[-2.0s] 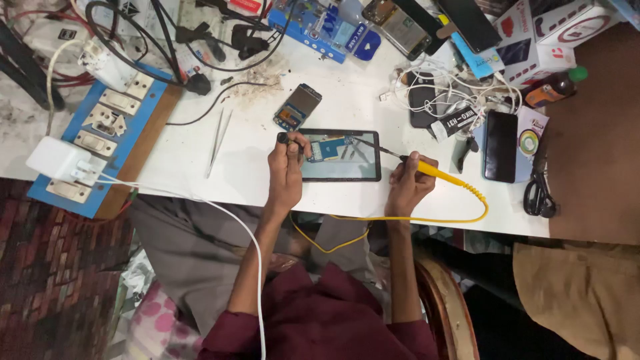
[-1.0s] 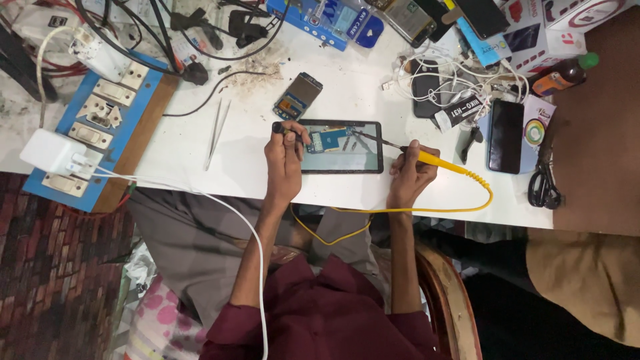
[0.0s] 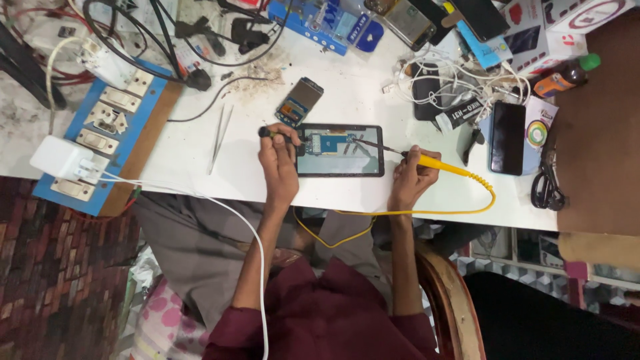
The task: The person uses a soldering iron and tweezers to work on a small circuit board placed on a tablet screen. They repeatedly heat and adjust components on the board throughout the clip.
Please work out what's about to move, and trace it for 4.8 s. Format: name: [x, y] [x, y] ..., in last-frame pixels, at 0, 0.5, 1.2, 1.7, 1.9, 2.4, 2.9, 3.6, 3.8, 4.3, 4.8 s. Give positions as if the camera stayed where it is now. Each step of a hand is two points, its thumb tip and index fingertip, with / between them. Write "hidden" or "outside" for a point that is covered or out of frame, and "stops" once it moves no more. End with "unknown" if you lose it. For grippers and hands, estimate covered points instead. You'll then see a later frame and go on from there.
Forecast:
small black and yellow screwdriver: [279, 137] [281, 135] [280, 138] [280, 137] [281, 136] [283, 136] [288, 138] [288, 140] [288, 141] [281, 137] [310, 110]
left hand: [278, 134]/[291, 135] [282, 133]/[293, 135] [280, 135]/[291, 135] [280, 133]/[291, 133] [282, 134]/[293, 136] [283, 136]/[295, 138] [288, 135]/[299, 136] [289, 136]/[299, 139] [289, 137]/[300, 140] [280, 134]/[293, 136] [308, 104]/[322, 109]

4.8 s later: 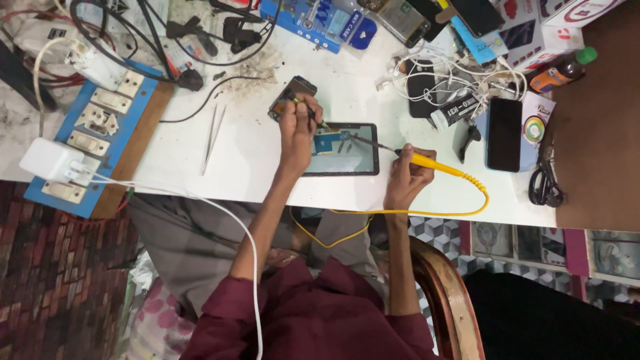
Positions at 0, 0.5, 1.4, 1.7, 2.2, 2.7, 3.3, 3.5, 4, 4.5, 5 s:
yellow soldering iron: [420, 160] [419, 159] [420, 160] [420, 160] [423, 161] [420, 159] [412, 159] [408, 154] [400, 125] [403, 135] [400, 136]
small black and yellow screwdriver: [303, 106] [314, 110] [321, 111] [320, 110] [319, 109] [320, 110] [318, 111] [318, 111] [319, 111] [291, 121] [274, 130]
left hand: [301, 100]/[315, 105] [311, 104]/[323, 111] [320, 107]/[330, 113] [319, 106]/[331, 112] [317, 106]/[328, 110] [319, 107]/[329, 113] [318, 107]/[326, 114] [318, 107]/[328, 114] [318, 108]/[328, 114] [290, 116]/[305, 120] [272, 126]/[286, 127]
right hand: [410, 145]/[409, 153] [409, 145]/[407, 153] [413, 147]/[408, 157] [414, 146]/[408, 157] [416, 147]/[412, 158] [413, 146]/[408, 156] [403, 145]/[402, 153] [398, 137]/[400, 150] [388, 112]/[393, 121] [391, 122]/[393, 134] [386, 124]/[389, 136]

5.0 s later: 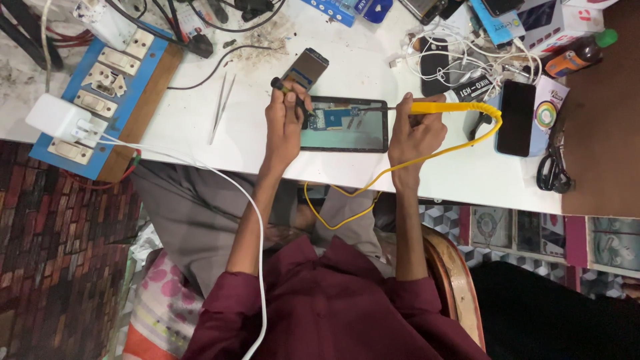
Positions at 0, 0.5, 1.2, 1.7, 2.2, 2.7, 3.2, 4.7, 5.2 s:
yellow soldering iron: [420, 108] [421, 108] [438, 120] [436, 138] [432, 136] [431, 135] [403, 134] [373, 117] [412, 137]
small black and yellow screwdriver: [292, 97] [281, 97] [290, 96] [291, 95] [292, 96] [291, 96] [290, 96] [287, 94] [275, 86]
left hand: [291, 91]/[303, 94] [280, 90]/[292, 91] [291, 97]/[302, 93] [291, 92]/[303, 96] [290, 97]/[304, 97] [292, 92]/[305, 98] [291, 92]/[304, 95] [287, 91]/[300, 92] [276, 85]/[289, 89]
right hand: [407, 95]/[409, 108] [410, 95]/[412, 103] [434, 104]/[431, 111] [432, 123]/[424, 133] [427, 121]/[420, 129] [427, 122]/[422, 128] [396, 122]/[394, 127] [356, 102]/[364, 115] [401, 122]/[407, 125]

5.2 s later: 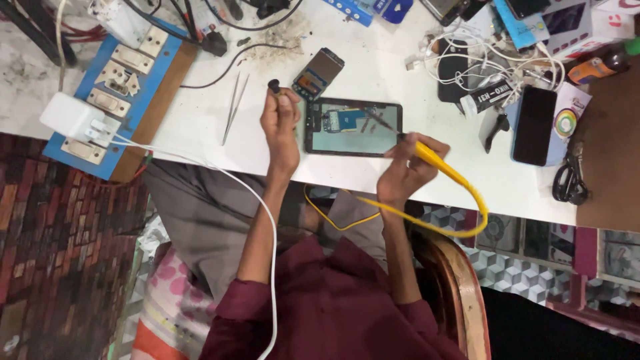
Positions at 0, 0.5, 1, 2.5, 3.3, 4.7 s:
yellow soldering iron: [422, 150] [461, 149] [454, 151] [466, 152] [468, 155] [440, 146]
small black and yellow screwdriver: [281, 96] [372, 100] [376, 105] [364, 106] [342, 148] [331, 105]
left hand: [282, 95]/[295, 98] [371, 119]/[373, 98] [364, 126]/[370, 118] [360, 127]/[362, 116] [346, 122]/[346, 133] [337, 103]/[344, 105]
right hand: [411, 135]/[416, 137] [452, 139]/[466, 140] [443, 141]/[446, 139] [458, 144]/[464, 142] [462, 142]/[466, 143] [427, 135]/[425, 140]

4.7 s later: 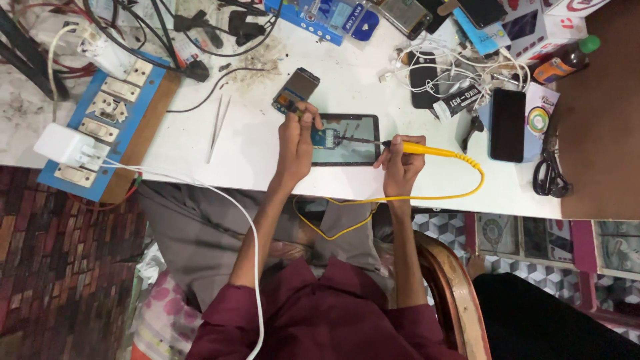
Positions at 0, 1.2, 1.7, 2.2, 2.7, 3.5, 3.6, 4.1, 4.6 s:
yellow soldering iron: [410, 147] [424, 145] [417, 146] [413, 157] [374, 192] [356, 207] stops
right hand: [396, 137]/[396, 142] [423, 138]/[415, 137] [411, 136]/[407, 141] [401, 148]/[406, 149] [357, 179]/[369, 182] [340, 185]/[358, 197] [340, 186]/[360, 198] [339, 189]/[353, 192] [339, 191]/[353, 191]

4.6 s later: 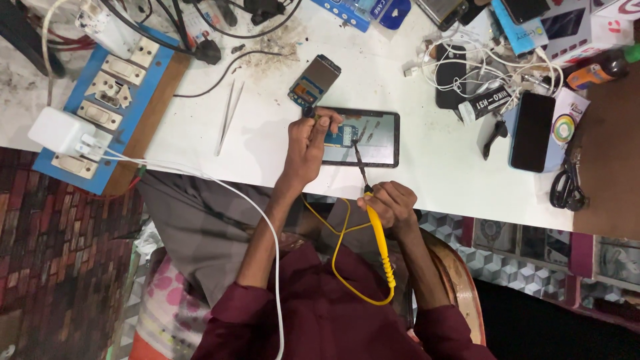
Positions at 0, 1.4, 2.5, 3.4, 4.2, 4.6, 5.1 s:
yellow soldering iron: [373, 213] [405, 128] [421, 151] [434, 161] [425, 159] [426, 158] [433, 163]
right hand: [355, 194]/[371, 197] [389, 110]/[399, 133] [414, 130]/[411, 150] [432, 145]/[422, 154] [418, 142]/[416, 156] [419, 142]/[416, 156] [430, 146]/[422, 159]

